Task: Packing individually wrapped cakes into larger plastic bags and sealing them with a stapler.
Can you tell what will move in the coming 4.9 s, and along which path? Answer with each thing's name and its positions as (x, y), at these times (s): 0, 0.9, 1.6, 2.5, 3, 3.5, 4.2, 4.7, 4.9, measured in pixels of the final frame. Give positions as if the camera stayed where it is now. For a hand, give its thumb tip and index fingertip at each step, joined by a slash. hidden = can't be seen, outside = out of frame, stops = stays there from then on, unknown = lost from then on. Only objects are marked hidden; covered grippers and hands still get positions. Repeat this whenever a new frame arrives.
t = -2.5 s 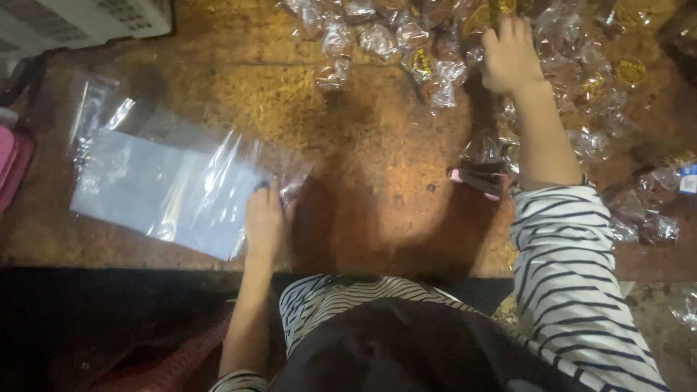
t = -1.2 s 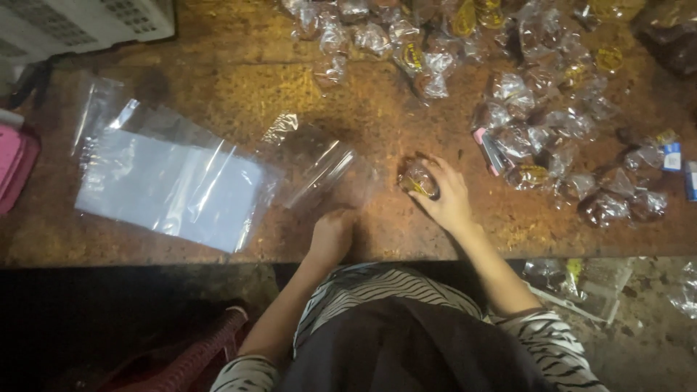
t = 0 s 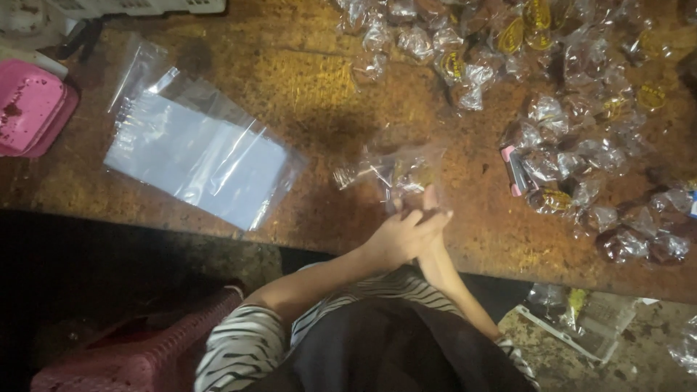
clear plastic packing bag: (390, 174) (375, 178) (373, 159) (390, 154) (390, 154) (390, 154) (382, 159) (395, 188) (390, 180)
wrapped cake with yellow label: (412, 180) (391, 183) (378, 166) (374, 157) stops
wrapped cake with yellow label: hidden hidden hidden hidden (520, 78) (487, 168) (433, 225) (388, 169) (383, 166)
wrapped cake with yellow label: (369, 68) (369, 68) (369, 68) (368, 74) (439, 75) hidden hidden hidden hidden
left hand: (423, 246)/(438, 228) (316, 123)/(318, 122) (371, 176)/(351, 150) (381, 82)/(350, 69) (430, 57)/(427, 53) (454, 205)/(455, 157) (414, 227)/(425, 211) (444, 291)/(457, 282) (395, 208)/(400, 189)
right hand: (413, 184)/(436, 160) (375, 198)/(385, 170) (385, 172)/(386, 162) (474, 87)/(490, 65) (529, 99)/(536, 76) (466, 182)/(509, 145) (443, 212)/(430, 213) (377, 182)/(398, 151) (390, 191)/(397, 153)

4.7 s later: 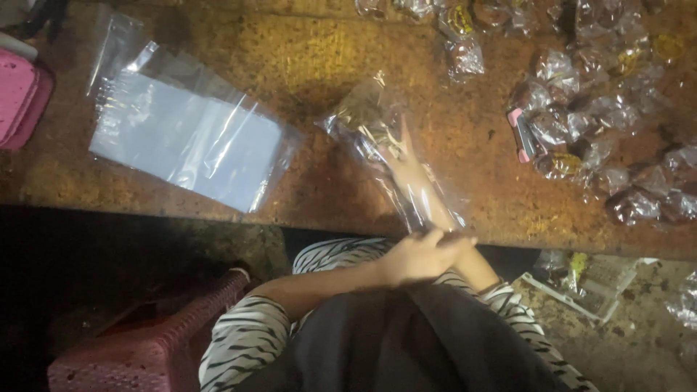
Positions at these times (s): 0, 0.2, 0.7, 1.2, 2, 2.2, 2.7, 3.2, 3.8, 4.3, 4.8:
clear plastic packing bag: (392, 158) (386, 150) (398, 150) (396, 129) (398, 125) (394, 125) (405, 125) (401, 129) (377, 138) (383, 128) (405, 134)
wrapped cake with yellow label: (383, 139) (378, 136) (403, 135) (392, 122) (396, 108) (391, 101) (380, 87) (384, 85) (374, 88) (371, 84) (381, 86)
left hand: (446, 261)/(459, 252) (393, 180)/(398, 159) (395, 128)/(405, 112) (395, 130)/(404, 104) (407, 123)/(408, 86) (412, 133)/(413, 90) (370, 99)/(379, 64) (370, 85)/(387, 58) (371, 98)/(373, 68) (363, 105)/(377, 72) (404, 205)/(433, 199)
right hand: (373, 153)/(393, 120) (387, 163)/(392, 121) (392, 136)/(414, 127) (390, 155)/(390, 135) (387, 157)/(391, 147) (385, 124)/(388, 130) (385, 123)/(384, 113) (369, 123)/(377, 129) (351, 136)/(357, 124) (401, 198)/(383, 168) (522, 26)/outside

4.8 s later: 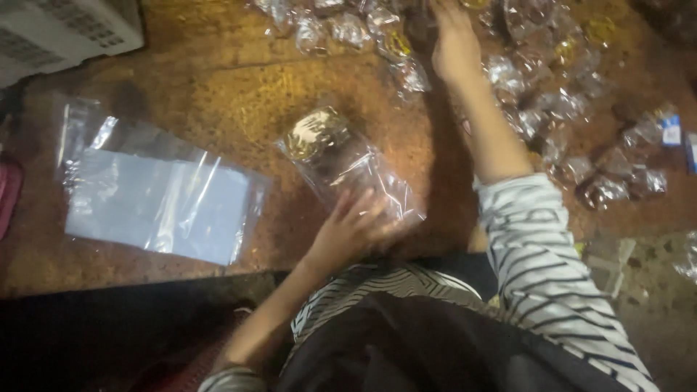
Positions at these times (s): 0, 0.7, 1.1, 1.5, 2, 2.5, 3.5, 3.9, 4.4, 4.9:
clear plastic packing bag: (348, 172) (340, 170) (332, 161) (333, 168) (333, 177) (343, 178) (342, 165) (346, 163) (341, 157) (329, 150)
wrapped cake with yellow label: (409, 76) (392, 87) (431, 143) (390, 220) (338, 162) (343, 161) (336, 150) stops
wrapped cake with yellow label: (526, 122) (526, 122) (526, 122) (526, 122) (526, 122) (526, 122) (526, 122) (526, 122) (500, 126) (502, 154)
left hand: (373, 231)/(398, 221) (377, 239)/(380, 237) (361, 227)/(375, 207) (376, 240)/(385, 220) (349, 224)/(350, 197) (338, 169)/(350, 146) (390, 244)/(409, 231) (354, 245)/(359, 247) (361, 240)/(378, 239) (352, 215)/(364, 216)
right hand: (453, 39)/outside (381, 81)/(406, 65) (433, 151)/(434, 106) (393, 201)/(387, 202) (336, 171)/(352, 136) (352, 182)/(362, 178) (530, 161)/(516, 146) (566, 130)/(584, 119) (498, 128)/(517, 122) (494, 161)/(505, 129)

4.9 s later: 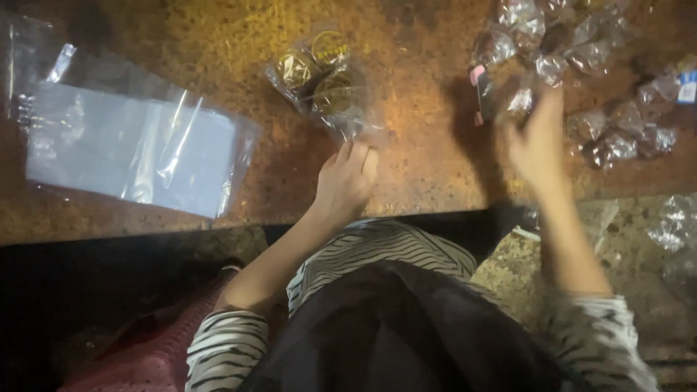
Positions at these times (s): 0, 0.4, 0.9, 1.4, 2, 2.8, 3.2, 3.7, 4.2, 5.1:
clear plastic packing bag: (330, 89) (336, 100) (335, 106) (333, 116) (348, 117) (346, 113) (345, 112) (343, 98) (351, 106) (348, 104)
wrapped cake with yellow label: (518, 103) (426, 208) (379, 161) (358, 139) (382, 137) (376, 108) (368, 101) stops
left hand: (353, 165)/(367, 167) (387, 182)/(399, 153) (394, 199)/(398, 176) (359, 172)/(381, 150) (356, 164)/(371, 115) (373, 162)/(387, 123) (374, 215)/(383, 128) (403, 201)/(384, 120) (387, 199)/(409, 187) (386, 198)/(389, 200)
right hand: (510, 110)/(529, 71) (442, 209)/(392, 192) (387, 151)/(377, 146) (357, 155)/(375, 107) (385, 146)/(406, 149) (385, 160)/(387, 139) (373, 160)/(370, 149) (418, 183)/(402, 181) outside outside

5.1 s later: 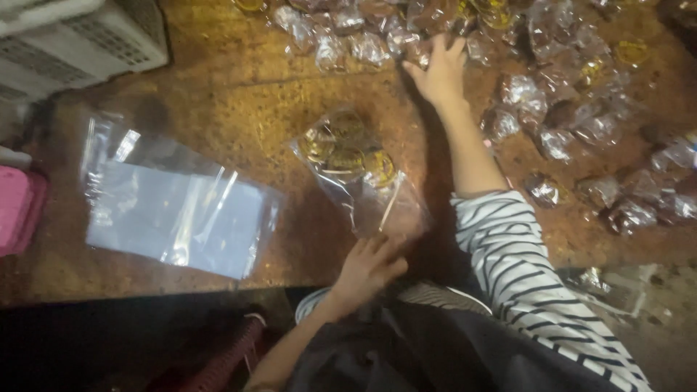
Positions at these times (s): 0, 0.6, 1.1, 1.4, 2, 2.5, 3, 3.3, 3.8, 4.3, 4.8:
clear plastic packing bag: (362, 176) (350, 172) (355, 178) (354, 178) (356, 180) (356, 178) (354, 171) (348, 174) (348, 169) (344, 175) (343, 177)
wrapped cake with yellow label: (420, 52) (413, 150) (429, 243) (384, 223) (363, 203) (367, 197) (350, 187) hidden hidden hidden (341, 193)
left hand: (398, 263)/(400, 265) (382, 245)/(388, 227) (402, 251)/(406, 228) (404, 260)/(421, 250) (386, 266)/(380, 269) (407, 258)/(364, 199) (407, 248)/(362, 198) (377, 216)/(340, 177) (399, 238)/(350, 183) (397, 241)/(351, 185) (324, 212)/(302, 186)
right hand: (403, 63)/(430, 45) (401, 162)/(412, 147) (414, 230)/(413, 223) (390, 208)/(393, 206) (364, 200)/(378, 215) (378, 233)/(376, 217) (380, 232)/(377, 221) (363, 219)/(368, 223) (366, 213)/(374, 223) (372, 201)/(379, 202) (366, 214)/(363, 190)

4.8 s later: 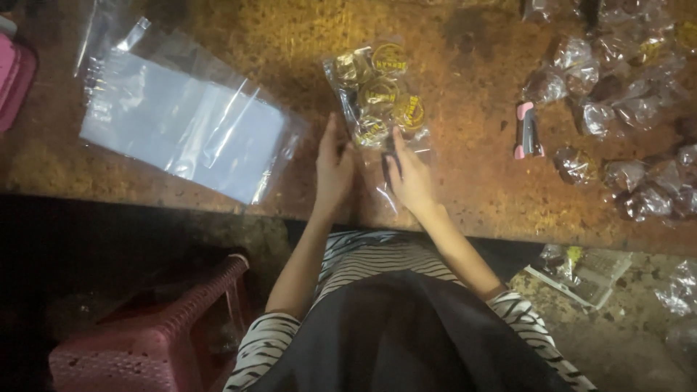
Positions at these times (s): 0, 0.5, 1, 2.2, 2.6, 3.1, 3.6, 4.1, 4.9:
clear plastic packing bag: (379, 114) (382, 112) (385, 114) (453, 137) (446, 157) (439, 143) (438, 150) (438, 166) (440, 177)
wrapped cake with yellow label: (374, 132) (377, 140) (391, 140) hidden hidden hidden hidden hidden hidden
left hand: (353, 147)/(336, 115) (370, 158)/(373, 122) (401, 173)/(386, 122) (441, 160)/(440, 133) (433, 157)/(422, 146) (466, 116)/(457, 115) (429, 138)/(408, 128) (451, 196)/(449, 168) (440, 194)/(444, 161)
right hand: (392, 160)/(396, 132) (391, 159)/(386, 138) (412, 159)/(413, 129) (442, 163)/(499, 103) (486, 147)/(489, 149) (455, 146)/(457, 152) (444, 141)/(449, 139) (452, 154)/(452, 165) (439, 188)/(449, 155)

